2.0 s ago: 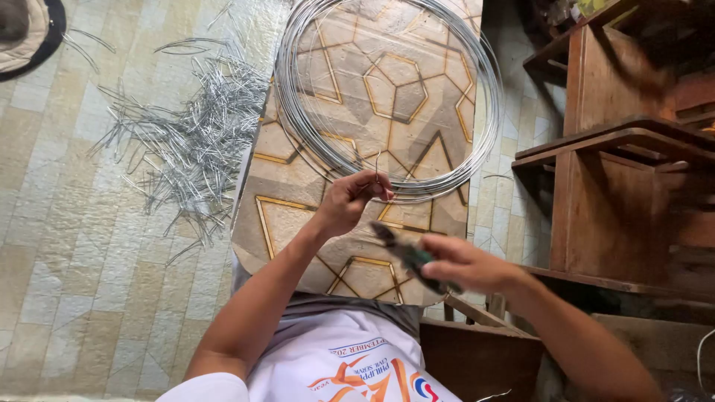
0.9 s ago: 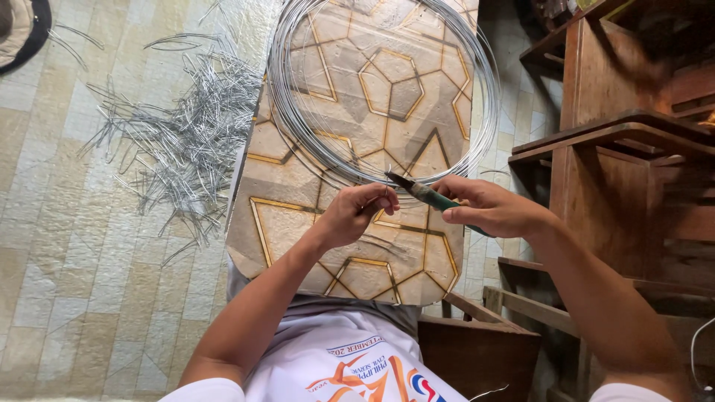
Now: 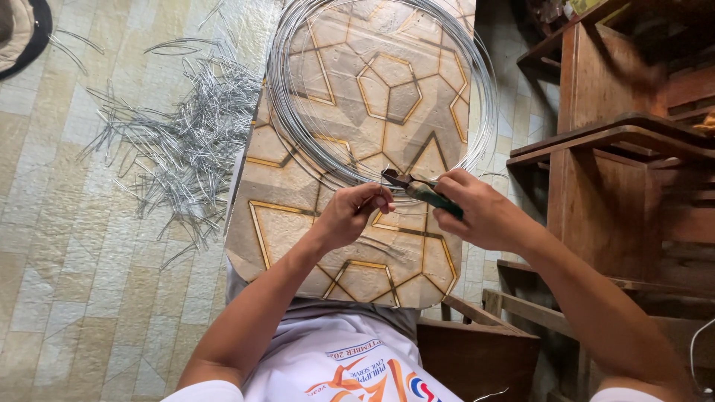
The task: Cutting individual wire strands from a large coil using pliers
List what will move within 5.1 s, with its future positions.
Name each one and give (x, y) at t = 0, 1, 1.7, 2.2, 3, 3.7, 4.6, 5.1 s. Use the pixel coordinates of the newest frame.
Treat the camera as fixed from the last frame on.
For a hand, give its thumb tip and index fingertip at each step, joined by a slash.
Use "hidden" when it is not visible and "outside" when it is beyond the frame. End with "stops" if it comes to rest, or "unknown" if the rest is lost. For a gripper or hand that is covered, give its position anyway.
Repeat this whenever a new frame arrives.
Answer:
green-handled cutting pliers: (425, 193) (425, 188) (433, 190) (437, 184) (433, 183) (437, 193) (369, 230) (369, 230)
left hand: (384, 200)/(393, 206) (384, 201)/(395, 202) (388, 202)/(400, 201) (389, 204)/(400, 202) (391, 202)/(400, 205) (386, 186)/(397, 181) (372, 196)/(371, 185) (368, 182)/(368, 175)
right hand: (438, 216)/(438, 199) (439, 210)/(442, 191) (448, 210)/(440, 194) (451, 205)/(447, 192) (444, 202)/(447, 188) (450, 212)/(446, 204) (405, 243)/(422, 212) (401, 218)/(392, 211)

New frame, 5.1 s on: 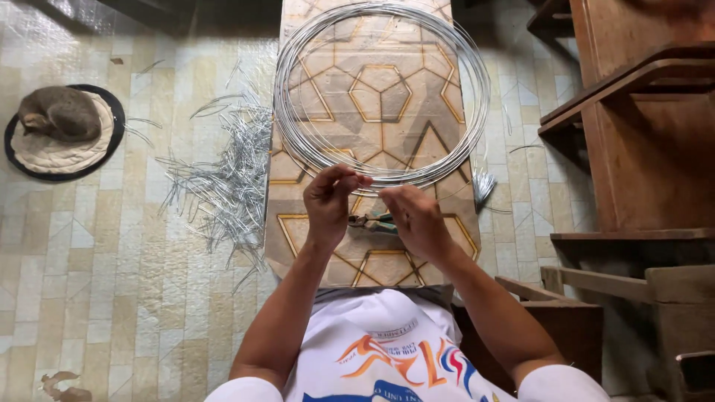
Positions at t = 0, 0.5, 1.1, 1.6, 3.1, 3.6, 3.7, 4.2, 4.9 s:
left hand: (355, 177)/(352, 172) (325, 187)/(326, 184) (325, 187)/(326, 184) (327, 185)/(330, 181) (295, 194)/(291, 195) (295, 213)/(296, 215) (298, 217)/(298, 220) (298, 226)/(298, 234) (292, 227)/(290, 233)
right hand: (385, 200)/(376, 196) (446, 186)/(446, 181) (398, 236)/(403, 230) (402, 244)/(410, 245) (477, 235)/(468, 235) (484, 229)/(476, 240) (488, 237)/(479, 243) (491, 251)/(486, 263) (484, 253)/(488, 250)

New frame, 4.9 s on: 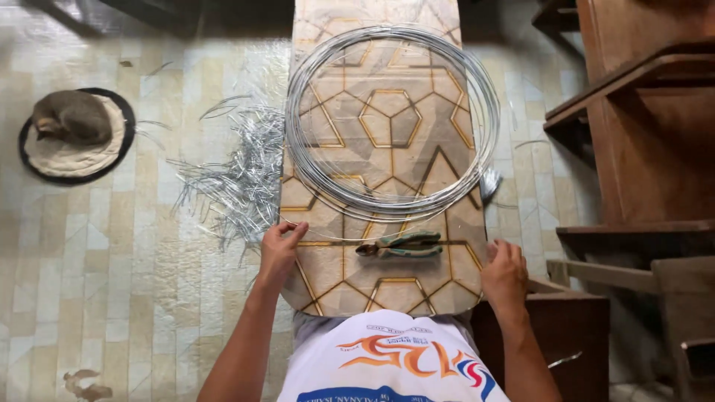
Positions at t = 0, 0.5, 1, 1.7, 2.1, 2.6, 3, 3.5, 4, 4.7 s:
short cut wire strands: hidden (405, 274) (425, 286) (352, 207) (350, 205) (349, 209) (331, 195) (347, 201) stops
left hand: (307, 223)/(304, 230) (313, 219)/(310, 227) (325, 215)/(318, 221) (339, 202)/(343, 199) (343, 200)/(349, 189) (343, 203)/(351, 188) (314, 185)/(315, 179) (332, 196)/(334, 184) (337, 196)/(341, 187) (327, 193)/(330, 187)
right hand: (493, 246)/(497, 243) (419, 267)/(419, 247) (432, 269)/(433, 256) (363, 206)/(356, 202) (361, 207)/(364, 220) (359, 208)/(365, 227) (358, 221)/(366, 189) (355, 211)/(356, 206) stops

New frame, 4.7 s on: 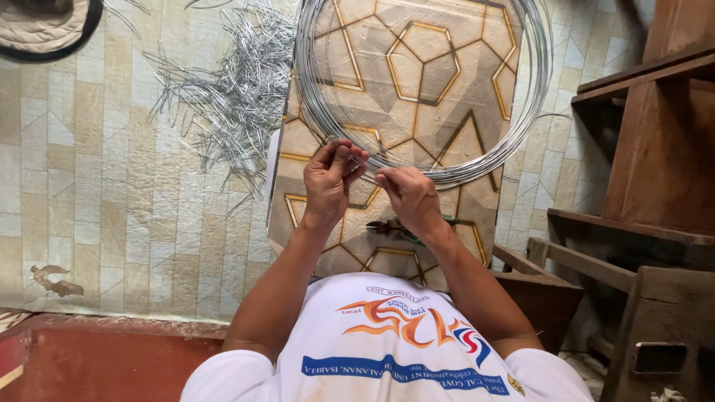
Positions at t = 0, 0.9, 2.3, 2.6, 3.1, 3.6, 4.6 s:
short cut wire strands: (366, 165) (372, 165) (379, 186) (273, 146) (335, 185) (396, 190) (415, 206)
left hand: (344, 147)/(347, 141) (347, 151)/(349, 149) (380, 192)/(392, 190) (279, 146)/(277, 135) (368, 202)/(364, 184) (395, 189)/(398, 188) (414, 211)/(418, 208)
right hand: (376, 177)/(376, 173) (392, 183)/(387, 168) (384, 183)/(380, 183) (386, 190)/(382, 186) (392, 189)/(388, 185) (407, 198)/(416, 194) (401, 200)/(423, 196)

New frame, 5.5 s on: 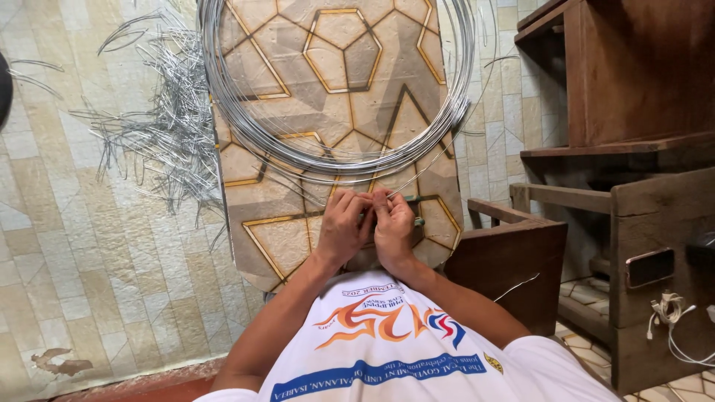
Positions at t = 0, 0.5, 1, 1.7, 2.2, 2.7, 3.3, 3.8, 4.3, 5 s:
green-handled cutting pliers: (417, 219) (417, 219) (417, 219) (417, 219) (417, 219) (417, 219) (417, 219) (417, 219) (374, 254) (386, 231)
large coil of silver wire: (336, 58) (336, 58) (336, 58) (336, 58) (350, 74) (343, 67) (340, 50) (323, 85) (323, 91) (320, 99)
left hand: (373, 207)/(371, 206) (432, 179)/(423, 178) (436, 184)/(424, 178) (417, 197)/(410, 187) (380, 200)/(377, 194) (367, 195)/(363, 191) (364, 171)/(369, 156) (328, 189)/(333, 186) (342, 180)/(341, 178) (348, 181)/(346, 183)
right hand: (379, 191)/(377, 194) (383, 220)/(381, 215) (372, 223)/(370, 216) (375, 226)/(380, 212) (358, 237)/(358, 215) (344, 221)/(346, 218) (340, 246)/(344, 243) (344, 249)/(341, 243) (376, 256)/(381, 233) (398, 231)/(393, 234)

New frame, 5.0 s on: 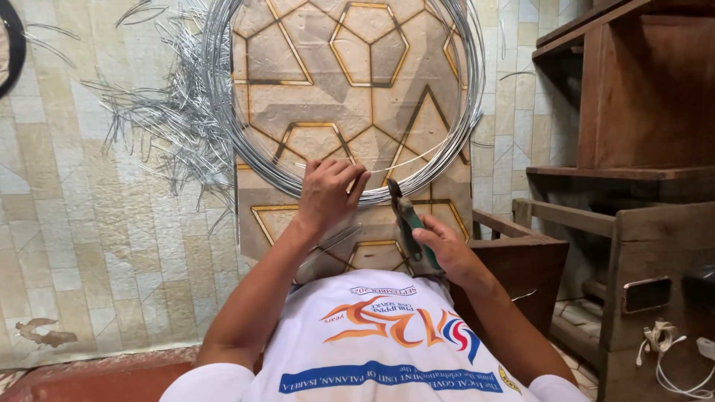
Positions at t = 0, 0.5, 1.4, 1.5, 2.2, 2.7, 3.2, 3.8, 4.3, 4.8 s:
green-handled cutting pliers: (409, 223) (398, 219) (401, 211) (401, 215) (399, 218) (402, 222) (406, 227) (417, 243) stops
short cut wire strands: hidden hidden hidden hidden hidden hidden hidden hidden (347, 105) (381, 38)
left hand: (368, 172)/(365, 173) (368, 181)/(364, 183) (376, 189)/(374, 190) (378, 191)/(376, 192) (375, 201)/(391, 178) (384, 210)/(405, 196) (368, 206)/(387, 199) (378, 222)/(399, 216) (403, 143)/(419, 135) (305, 154)/(305, 132)
right hand: (412, 227)/(405, 231) (399, 221)/(396, 228) (389, 229)/(399, 220) (384, 236)/(399, 235) (380, 234)/(395, 237) (383, 235)/(396, 236) (401, 242)/(409, 224) (442, 176)/(432, 179) (438, 178)/(437, 179) (455, 176)/(454, 166)

